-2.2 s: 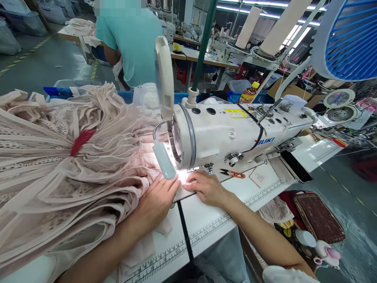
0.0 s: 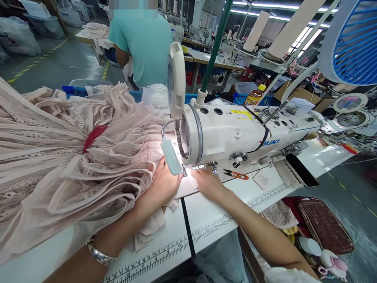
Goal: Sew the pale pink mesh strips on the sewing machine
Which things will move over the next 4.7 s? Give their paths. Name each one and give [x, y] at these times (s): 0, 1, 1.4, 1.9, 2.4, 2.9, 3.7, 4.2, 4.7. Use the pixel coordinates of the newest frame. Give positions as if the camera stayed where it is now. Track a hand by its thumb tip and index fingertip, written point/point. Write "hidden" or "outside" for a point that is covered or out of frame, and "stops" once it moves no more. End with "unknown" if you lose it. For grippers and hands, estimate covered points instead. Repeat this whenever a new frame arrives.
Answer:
pale pink mesh strip: [184, 186] [184, 185] [183, 184] [184, 185] [182, 186] [153, 157] hidden hidden hidden
pale pink mesh strip: hidden hidden hidden hidden hidden [169, 215] [175, 178] stops
small pale pink fabric label: [263, 179] [263, 179] [263, 179] [263, 179] [263, 179] [263, 179] [265, 179] [209, 172] [197, 176]
left hand: [180, 172]/[181, 175] [180, 172]/[181, 174] [180, 171]/[181, 175] [180, 172]/[181, 173] [169, 185]/[174, 184] [141, 214]/[152, 202] [179, 189]/[181, 184] [179, 192]/[187, 181] [175, 190]/[185, 179]
right hand: [201, 178]/[190, 177] [202, 178]/[185, 171] [192, 177]/[186, 173] [190, 179]/[187, 172] [195, 174]/[193, 176] [185, 217]/[185, 219] [263, 177]/[260, 178] [208, 169]/[207, 168] [202, 179]/[198, 180]

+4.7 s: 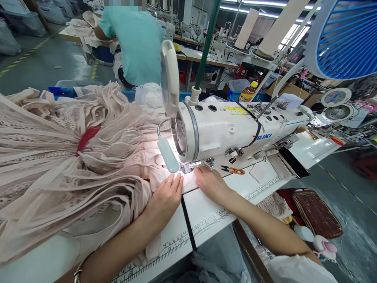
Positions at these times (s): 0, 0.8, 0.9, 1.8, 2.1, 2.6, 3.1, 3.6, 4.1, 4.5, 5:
pale pink mesh strip: [171, 178] [168, 179] [168, 179] [170, 176] [170, 177] [170, 176] [169, 176] [178, 182] [180, 182] [181, 182] [182, 185]
small pale pink fabric label: [195, 173] [188, 177] [188, 177] [187, 172] [187, 172] [187, 171] [187, 171] [184, 173] [185, 173] [188, 174] [185, 174]
left hand: [173, 188]/[183, 177] [178, 192]/[187, 179] [178, 191]/[187, 178] [181, 188]/[188, 177] [180, 187]/[188, 177] [180, 186]/[188, 176] [179, 184]/[186, 174] [173, 179]/[178, 178] [170, 180]/[182, 173] [172, 179]/[181, 173] [176, 182]/[182, 183]
right hand: [200, 176]/[196, 177] [189, 170]/[191, 179] [189, 171]/[190, 178] [195, 176]/[184, 172] [196, 176]/[184, 171] [194, 174]/[184, 173] [195, 174]/[185, 173] [197, 175]/[185, 174] [198, 175]/[185, 172] [198, 172]/[187, 172] [199, 174]/[187, 177]

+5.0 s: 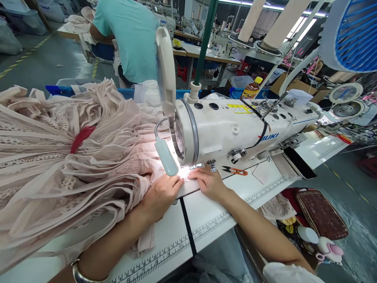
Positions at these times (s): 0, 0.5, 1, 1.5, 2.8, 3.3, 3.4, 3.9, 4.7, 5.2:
left hand: [176, 183]/[182, 184] [175, 186]/[181, 183] [171, 185]/[181, 182] [175, 180]/[182, 177] [175, 173]/[179, 174] [177, 171]/[178, 174] [176, 170]/[178, 173] [177, 169]/[179, 174] [176, 170]/[177, 175] [167, 181]/[169, 185]
right hand: [199, 175]/[188, 179] [195, 181]/[187, 186] [198, 180]/[185, 182] [197, 178]/[183, 177] [198, 174]/[190, 174] [199, 175]/[185, 171] [199, 175]/[184, 171] [194, 176]/[185, 171] [195, 174]/[187, 173] [201, 173]/[192, 174]

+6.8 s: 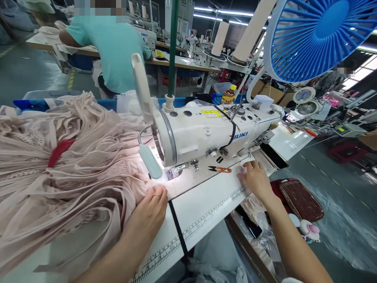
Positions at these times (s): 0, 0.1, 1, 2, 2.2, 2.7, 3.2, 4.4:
small pale pink fabric label: [242, 171] [241, 168] [185, 185] [175, 182] [175, 182] [168, 180] [172, 177] [173, 174]
left hand: [158, 204]/[167, 192] [163, 199]/[167, 190] [165, 195]/[171, 188] [167, 200]/[177, 186] [169, 199]/[177, 184] [164, 191]/[171, 186] [169, 196]/[177, 182] [167, 191]/[176, 179]
right hand: [238, 172]/[239, 170] [244, 171]/[243, 170] [192, 186]/[191, 191] [179, 176]/[179, 181] [178, 177]/[179, 182] [178, 184]/[172, 180] [184, 180]/[172, 177] [182, 177]/[173, 180]

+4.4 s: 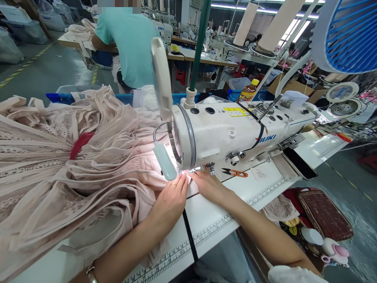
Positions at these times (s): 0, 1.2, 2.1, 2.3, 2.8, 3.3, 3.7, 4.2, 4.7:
pale pink mesh strip: [170, 182] [180, 190] stops
left hand: [179, 191]/[188, 179] [166, 186]/[173, 187] unknown
right hand: [195, 177]/[185, 179] [198, 179]/[184, 177] [199, 177]/[186, 178] [197, 179]/[187, 183] [199, 180]/[188, 184] [197, 184]/[186, 189] [197, 184]/[185, 189] [198, 182]/[184, 185] [198, 181]/[182, 177]

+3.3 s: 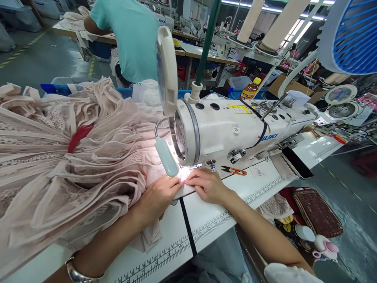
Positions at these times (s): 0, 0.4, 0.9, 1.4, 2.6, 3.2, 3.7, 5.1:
left hand: [172, 189]/[181, 191] [170, 186]/[182, 185] [169, 185]/[182, 182] [176, 177]/[180, 180] [178, 172]/[179, 172] [179, 171]/[179, 171] [177, 173]/[178, 168] unknown
right hand: [196, 182]/[186, 186] [197, 181]/[185, 185] [197, 180]/[184, 182] [197, 178]/[182, 174] [199, 175]/[190, 177] [198, 175]/[186, 172] [197, 176]/[186, 173] [197, 174]/[192, 177]

